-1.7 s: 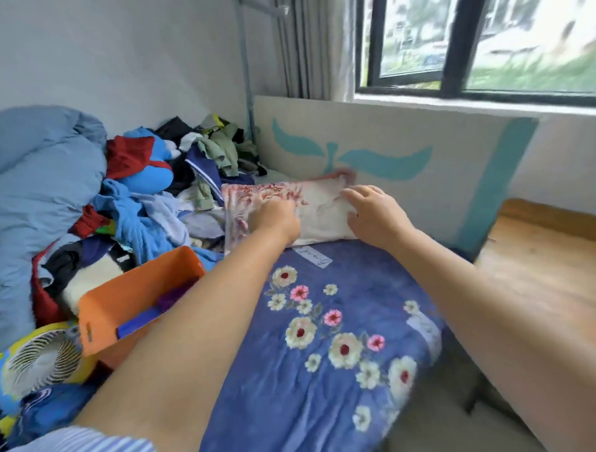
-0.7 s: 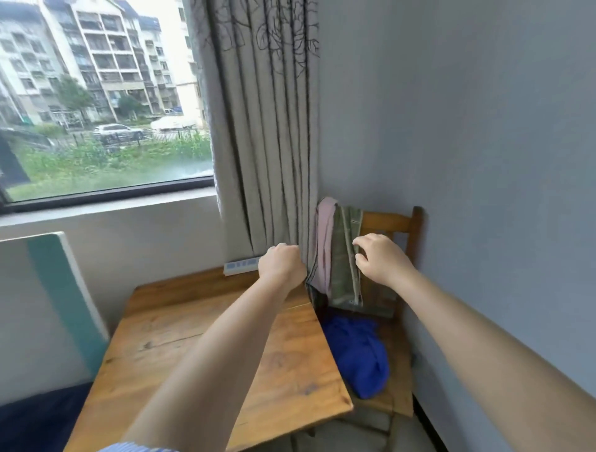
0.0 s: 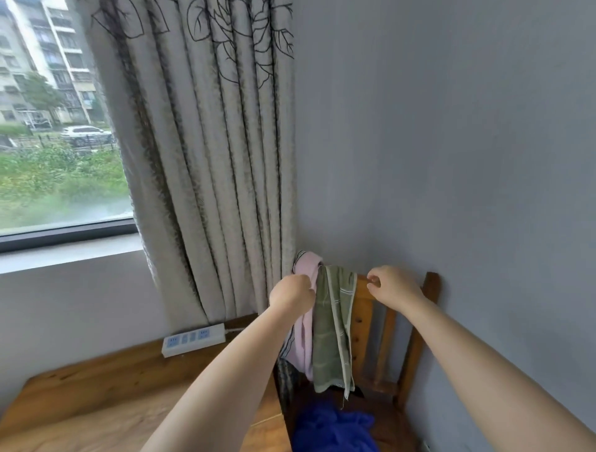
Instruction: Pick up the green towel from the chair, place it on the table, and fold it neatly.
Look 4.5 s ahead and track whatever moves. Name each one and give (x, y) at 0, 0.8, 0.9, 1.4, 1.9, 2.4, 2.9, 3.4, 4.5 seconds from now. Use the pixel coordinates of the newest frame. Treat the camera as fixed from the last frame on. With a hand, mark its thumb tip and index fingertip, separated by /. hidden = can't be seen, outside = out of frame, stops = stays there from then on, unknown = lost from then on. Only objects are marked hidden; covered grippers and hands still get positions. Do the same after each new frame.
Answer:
green striped towel: (333, 326) (335, 324) (335, 323) (348, 319) (351, 326) outside outside outside outside
left hand: (305, 285)/(305, 286) (327, 266)/(330, 274) (325, 265)/(330, 276) (328, 274)/(337, 277) (311, 314)/(319, 323) outside outside outside outside
right hand: (368, 279)/(367, 273) (355, 283)/(350, 282) (356, 276)/(350, 281) (378, 290)/(374, 287) (377, 317)/(371, 314) (203, 448)/(195, 438) (100, 433)/(88, 433) (141, 444)/(138, 443) outside

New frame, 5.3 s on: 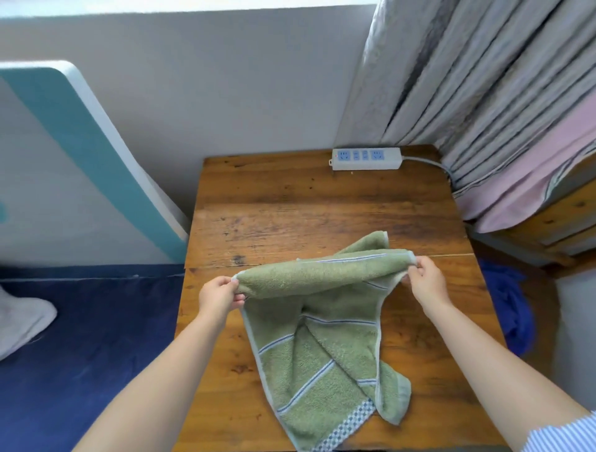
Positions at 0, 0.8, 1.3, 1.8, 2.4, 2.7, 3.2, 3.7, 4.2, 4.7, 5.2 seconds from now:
green striped towel: (324, 336) (270, 149) (277, 238) (287, 298) (287, 330) (287, 330) (291, 321) (289, 321) (290, 322) (284, 310) (275, 204)
left hand: (233, 282)/(237, 285) (117, 81)/(113, 74) (181, 285)/(174, 294) (203, 390)/(196, 387) (203, 407)/(206, 411) (223, 309)/(226, 309) (233, 248)/(231, 243) (219, 262)/(222, 265) (217, 257)/(213, 261) (202, 250)/(210, 243) (132, 141)/(149, 132)
right hand: (414, 267)/(404, 264) outside (380, 231)/(369, 232) (382, 340)/(374, 347) (370, 366)/(368, 377) (336, 272)/(335, 279) (336, 231)/(336, 231) (337, 245)/(332, 245) (343, 242)/(339, 244) (340, 228)/(339, 229) (430, 127)/(413, 123)

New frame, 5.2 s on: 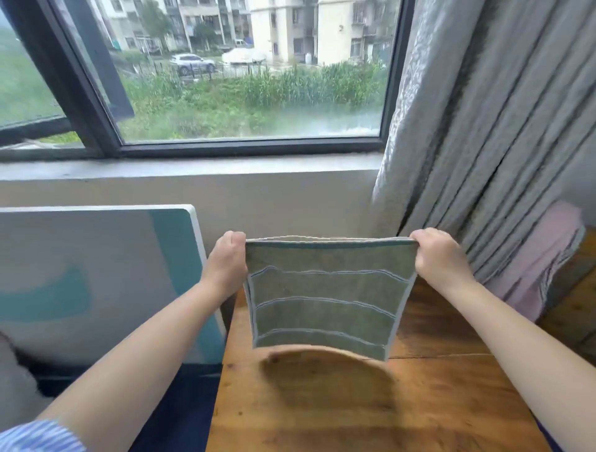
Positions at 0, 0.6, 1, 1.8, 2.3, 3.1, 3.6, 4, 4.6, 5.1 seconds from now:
green striped towel: (326, 296) (366, 293) (354, 322) (312, 377) (310, 381) (314, 421) (316, 428) (316, 428) (315, 424) (318, 433)
left hand: (232, 253)/(241, 248) (243, 210)/(251, 202) (238, 240)/(248, 236) (237, 441)/(244, 434) outside outside (289, 357)/(285, 341) (279, 344)/(274, 335) (255, 346)/(253, 334) (239, 386)/(242, 382)
right hand: (425, 247)/(414, 244) (509, 209)/(484, 198) (454, 225)/(433, 219) unknown

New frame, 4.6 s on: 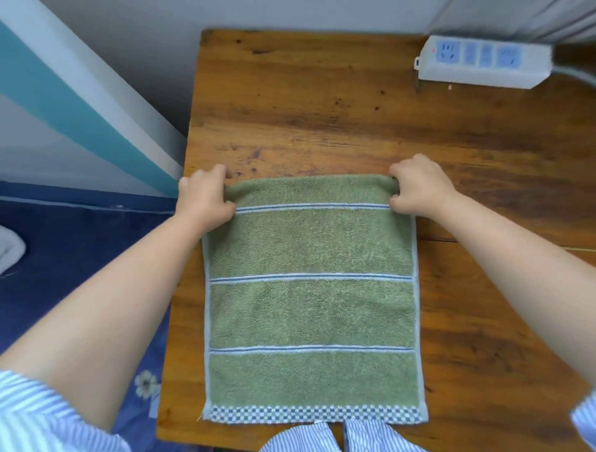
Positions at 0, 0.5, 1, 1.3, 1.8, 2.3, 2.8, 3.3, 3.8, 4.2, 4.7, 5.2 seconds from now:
green striped towel: (313, 296) (316, 325) (314, 362) (315, 366) (314, 359) (313, 366) (313, 366) (313, 366) (319, 359) (343, 368) (422, 378) (402, 398)
left hand: (229, 199)/(227, 176) (198, 274)/(205, 265) (182, 410)/(196, 417) (182, 441)/(203, 439) (217, 436)/(215, 425) (269, 346)/(264, 302) (245, 330)/(221, 286) (300, 389)/(283, 353) (347, 344)/(343, 302) (407, 316)/(422, 288) (454, 278)/(467, 261) (366, 346)/(356, 337)
right hand: (395, 196)/(401, 191) (449, 262)/(437, 255) (456, 419)/(438, 419) (451, 438)/(436, 429) (437, 441)/(421, 415) (295, 354)/(297, 324) (391, 315)/(403, 273) (384, 400)/(396, 351) (409, 411)/(424, 397) (412, 409)/(420, 398) (574, 391)/(566, 355) (470, 449)/(466, 440)

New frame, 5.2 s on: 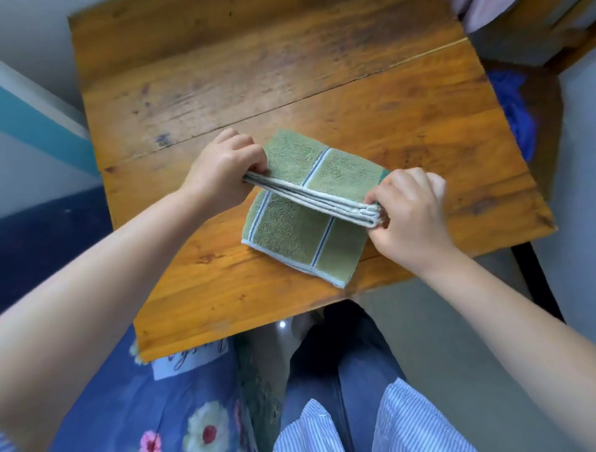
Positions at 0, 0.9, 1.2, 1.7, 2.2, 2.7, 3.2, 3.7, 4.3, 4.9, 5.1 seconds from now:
green striped towel: (312, 205) (309, 221) (312, 223) (312, 223) (312, 223) (318, 222) (139, 324) hidden hidden hidden hidden
left hand: (257, 168)/(254, 173) (233, 255)/(238, 253) (280, 246)/(260, 236) (277, 237)/(248, 212) (273, 236)/(247, 213) (263, 238)/(240, 246) (109, 373)/(88, 392) unknown
right hand: (381, 217)/(370, 207) (367, 262)/(347, 256) (304, 212)/(296, 182) (286, 205)/(282, 168) (293, 166)/(294, 145) (285, 183)/(283, 164) (156, 280)/(144, 250) unknown

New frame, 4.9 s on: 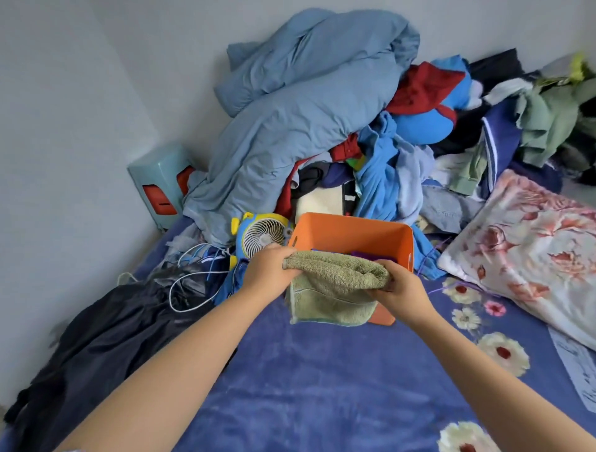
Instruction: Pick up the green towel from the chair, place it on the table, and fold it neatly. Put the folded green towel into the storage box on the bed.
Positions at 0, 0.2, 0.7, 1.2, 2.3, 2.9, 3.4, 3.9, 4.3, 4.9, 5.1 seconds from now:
green striped towel: (333, 287) (340, 240) (325, 250) (327, 266) (326, 269) (326, 264) (326, 264) (326, 264) hidden hidden hidden
left hand: (300, 267)/(301, 249) (311, 230)/(309, 216) (311, 229)/(303, 232) (312, 245)/(304, 244) (324, 265)/(322, 255) (316, 224)/(316, 220) (348, 219)/(352, 206) outside unknown
right hand: (368, 292)/(366, 269) (370, 249)/(367, 229) (340, 246)/(349, 241) (340, 256)/(351, 256) (335, 273)/(333, 261) (354, 226)/(351, 225) (414, 225)/(408, 204) unknown

